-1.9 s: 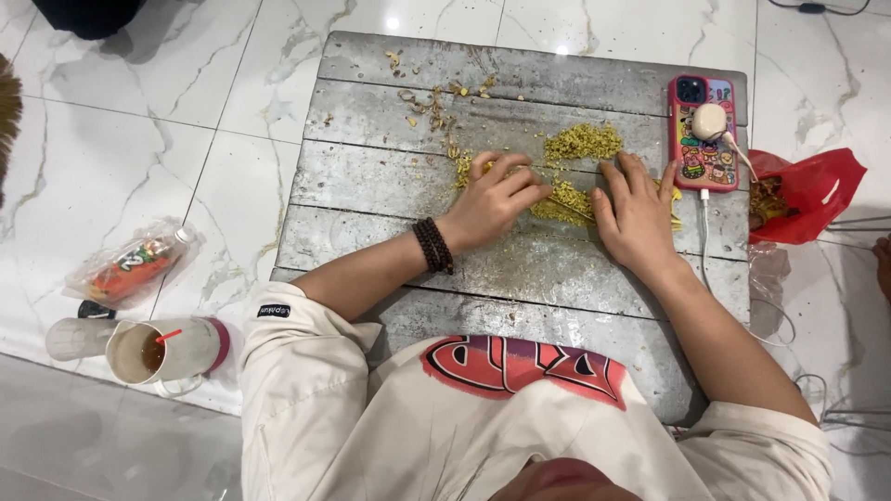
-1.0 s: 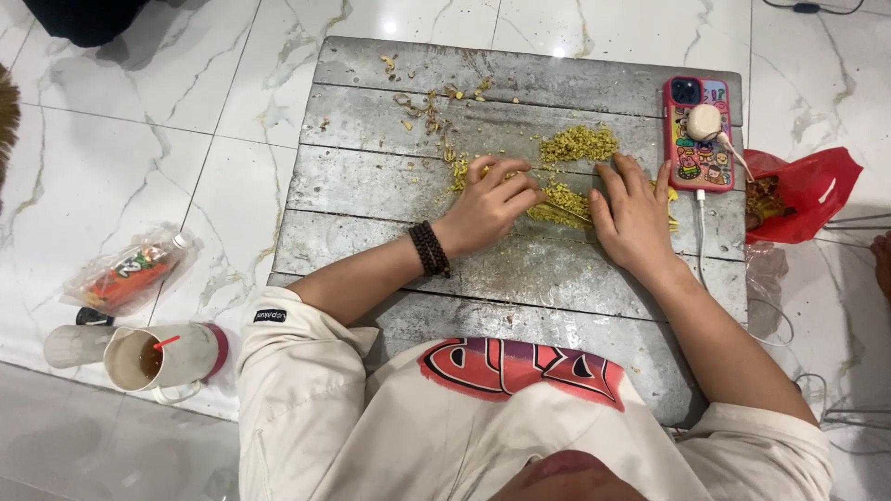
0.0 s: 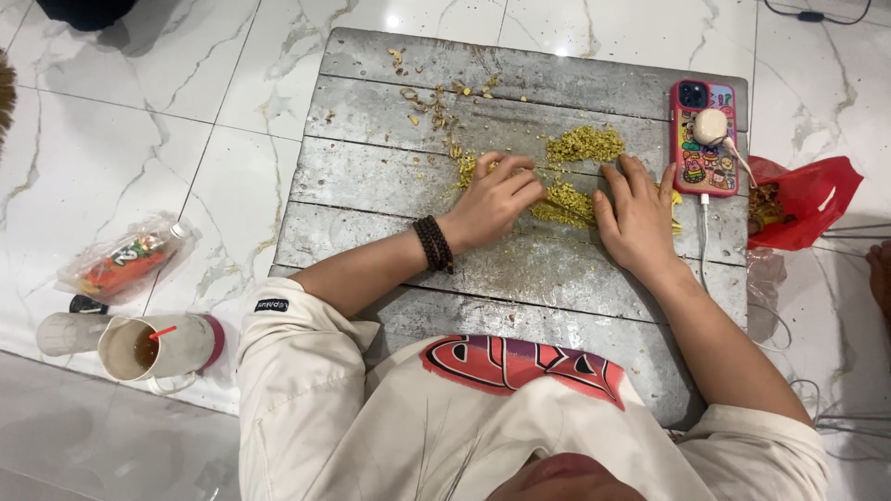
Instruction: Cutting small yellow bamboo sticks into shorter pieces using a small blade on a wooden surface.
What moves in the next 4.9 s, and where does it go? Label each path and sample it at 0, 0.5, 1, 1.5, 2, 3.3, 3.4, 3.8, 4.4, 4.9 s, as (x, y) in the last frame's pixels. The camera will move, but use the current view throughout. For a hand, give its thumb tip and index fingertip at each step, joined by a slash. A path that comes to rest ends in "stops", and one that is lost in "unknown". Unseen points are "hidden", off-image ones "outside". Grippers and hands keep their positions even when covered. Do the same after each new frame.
left hand: (543, 196)/(535, 198) (542, 196)/(537, 202) (541, 198)/(534, 200) (541, 196)/(536, 195) (542, 191)/(537, 196) (526, 199)/(538, 193) stops
right hand: (594, 195)/(603, 169) (595, 196)/(602, 170) (596, 195)/(604, 169) (595, 197)/(604, 171) (594, 195)/(604, 170) (663, 140)/(670, 149) (687, 110)/(729, 85) (663, 119)/(732, 88) stops

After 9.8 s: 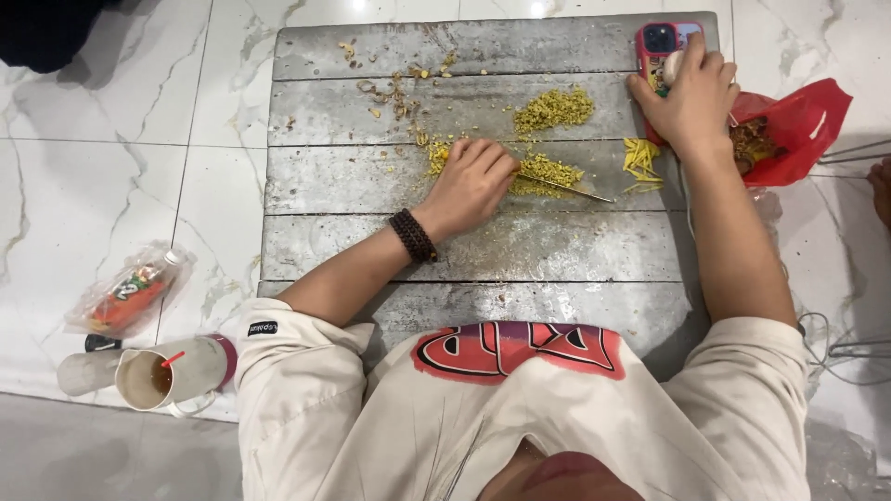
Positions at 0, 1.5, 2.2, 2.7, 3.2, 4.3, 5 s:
left hand: (512, 179)/(515, 166) (512, 165)/(514, 164) (509, 168)/(523, 165) (506, 173)/(516, 170) (506, 174)/(518, 171) (515, 159)/(509, 164) (518, 158)/(510, 158)
right hand: (631, 78)/(697, 32) (587, 183)/(602, 181) stops

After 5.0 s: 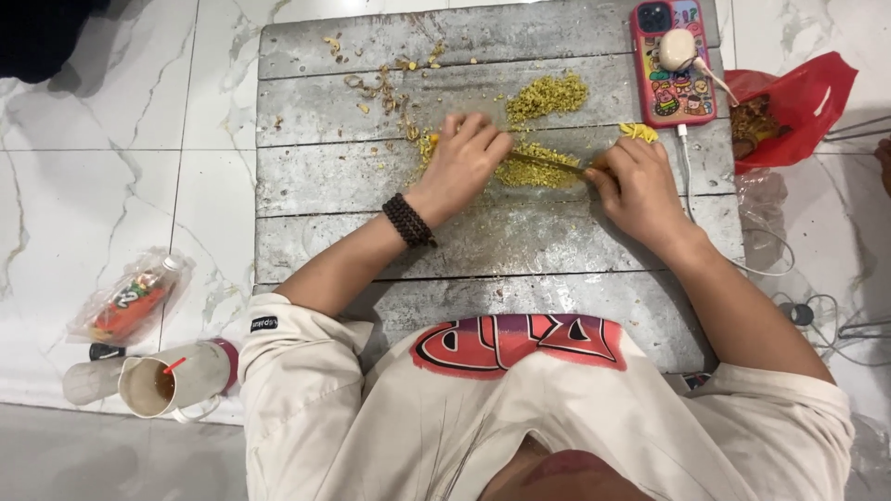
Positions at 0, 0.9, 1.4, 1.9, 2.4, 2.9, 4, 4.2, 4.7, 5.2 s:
small knife with yellow handle: (519, 154) (522, 143) (524, 140) (522, 147) (518, 158) (514, 167) (517, 174) (517, 175) (520, 174) (525, 177)
left hand: (508, 151)/(501, 151) (494, 146)/(509, 129) (507, 143)/(522, 125) (519, 148)/(513, 144) (510, 150)/(508, 155) (504, 167)/(503, 159) (484, 174)/(491, 168) (484, 177)/(495, 170) (487, 173)/(499, 170) (493, 182)/(504, 175)

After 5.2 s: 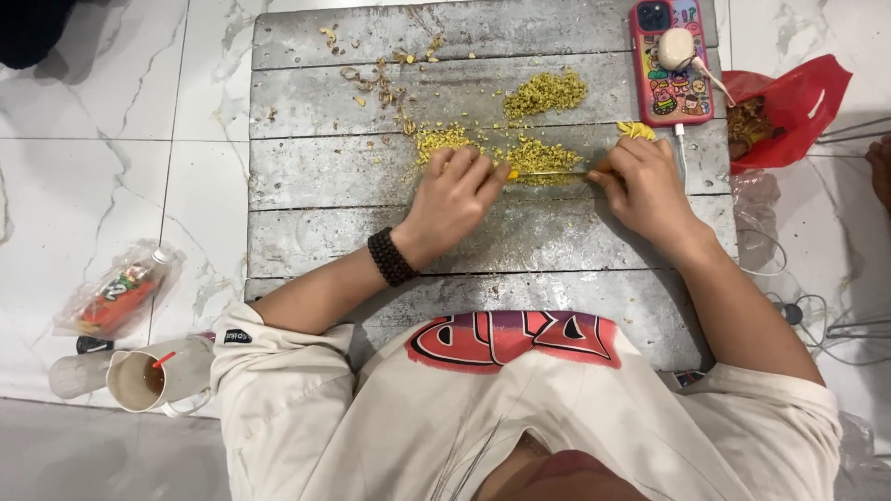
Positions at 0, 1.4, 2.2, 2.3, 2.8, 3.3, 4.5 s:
left hand: (492, 178)/(503, 172) (487, 170)/(498, 163) (488, 169)/(501, 160) (483, 172)/(492, 166) (477, 164)/(489, 158) (484, 162)/(495, 157) (486, 169)/(490, 162)

